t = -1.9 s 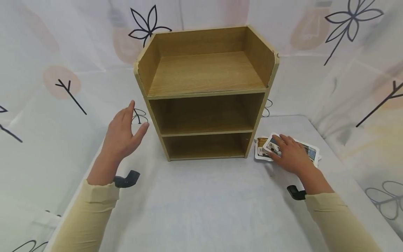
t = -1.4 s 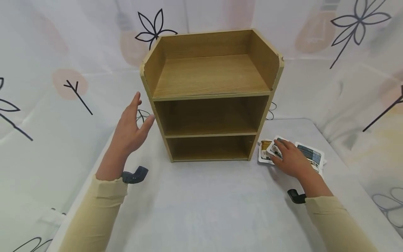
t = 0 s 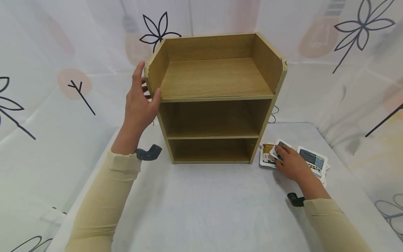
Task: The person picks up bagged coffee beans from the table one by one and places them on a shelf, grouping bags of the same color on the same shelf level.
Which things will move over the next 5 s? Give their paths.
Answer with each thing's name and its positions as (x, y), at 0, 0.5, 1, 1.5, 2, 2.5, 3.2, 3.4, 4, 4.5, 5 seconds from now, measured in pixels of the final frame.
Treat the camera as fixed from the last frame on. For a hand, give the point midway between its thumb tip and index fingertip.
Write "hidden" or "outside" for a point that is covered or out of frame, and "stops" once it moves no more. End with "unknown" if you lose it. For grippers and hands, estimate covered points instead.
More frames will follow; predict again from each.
blue and white coffee bag: (283, 151) (284, 152) (285, 149) (282, 146) (283, 139) (290, 132) (301, 124) (301, 124) (286, 113) (268, 102) (249, 94)
right hand: (283, 155) (284, 155) (288, 150) (289, 146) (294, 138) (304, 132) (325, 127) (325, 126) (310, 118) (290, 105) (267, 97)

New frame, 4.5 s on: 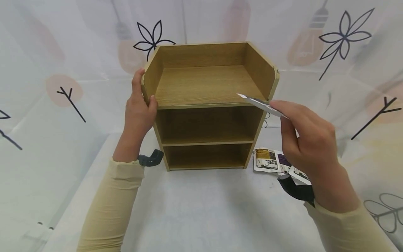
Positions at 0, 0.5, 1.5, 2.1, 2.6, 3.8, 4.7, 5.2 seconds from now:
blue and white coffee bag: (264, 107) (245, 100) (240, 96) (239, 93) (237, 90) stops
right hand: (285, 110) (262, 103) (243, 101) (238, 99) (235, 98) (232, 94) (246, 106) (259, 117)

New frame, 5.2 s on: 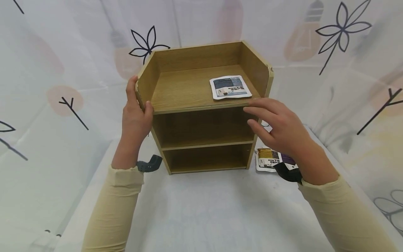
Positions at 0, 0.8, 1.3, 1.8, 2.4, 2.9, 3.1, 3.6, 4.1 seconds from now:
right hand: (252, 116) (271, 126) (279, 133) (285, 137) (293, 144) (296, 149) (298, 151) (302, 154) (305, 155)

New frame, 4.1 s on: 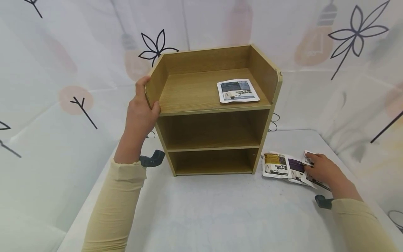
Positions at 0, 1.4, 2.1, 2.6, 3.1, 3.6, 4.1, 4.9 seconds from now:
blue and white coffee bag: (314, 159) (314, 155) (314, 151) (311, 149) (307, 149) (304, 149) (303, 147) (291, 143)
right hand: (314, 162) (324, 156) (324, 151) (321, 149) (317, 148) (315, 147) (317, 145) (307, 142)

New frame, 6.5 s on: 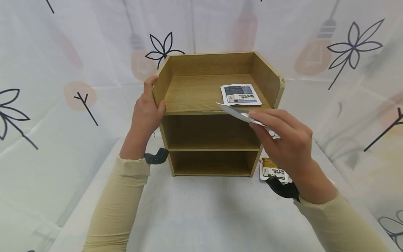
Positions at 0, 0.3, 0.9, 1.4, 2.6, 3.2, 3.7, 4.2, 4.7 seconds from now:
blue and white coffee bag: (242, 116) (234, 111) (215, 105) (202, 103) (197, 102) (195, 97) stops
right hand: (257, 120) (247, 116) (225, 108) (211, 107) (199, 114) (194, 106) (195, 105) (198, 108) (210, 118)

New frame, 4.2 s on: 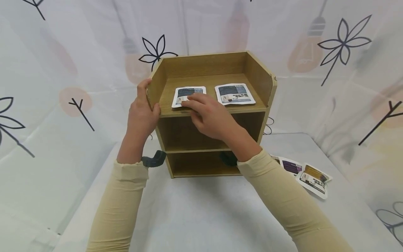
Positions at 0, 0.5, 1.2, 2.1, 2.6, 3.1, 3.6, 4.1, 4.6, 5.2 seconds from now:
right hand: (192, 109) (205, 119) (227, 132) (252, 144) (259, 153) (265, 158) (271, 163) (272, 167) (273, 173) (271, 173)

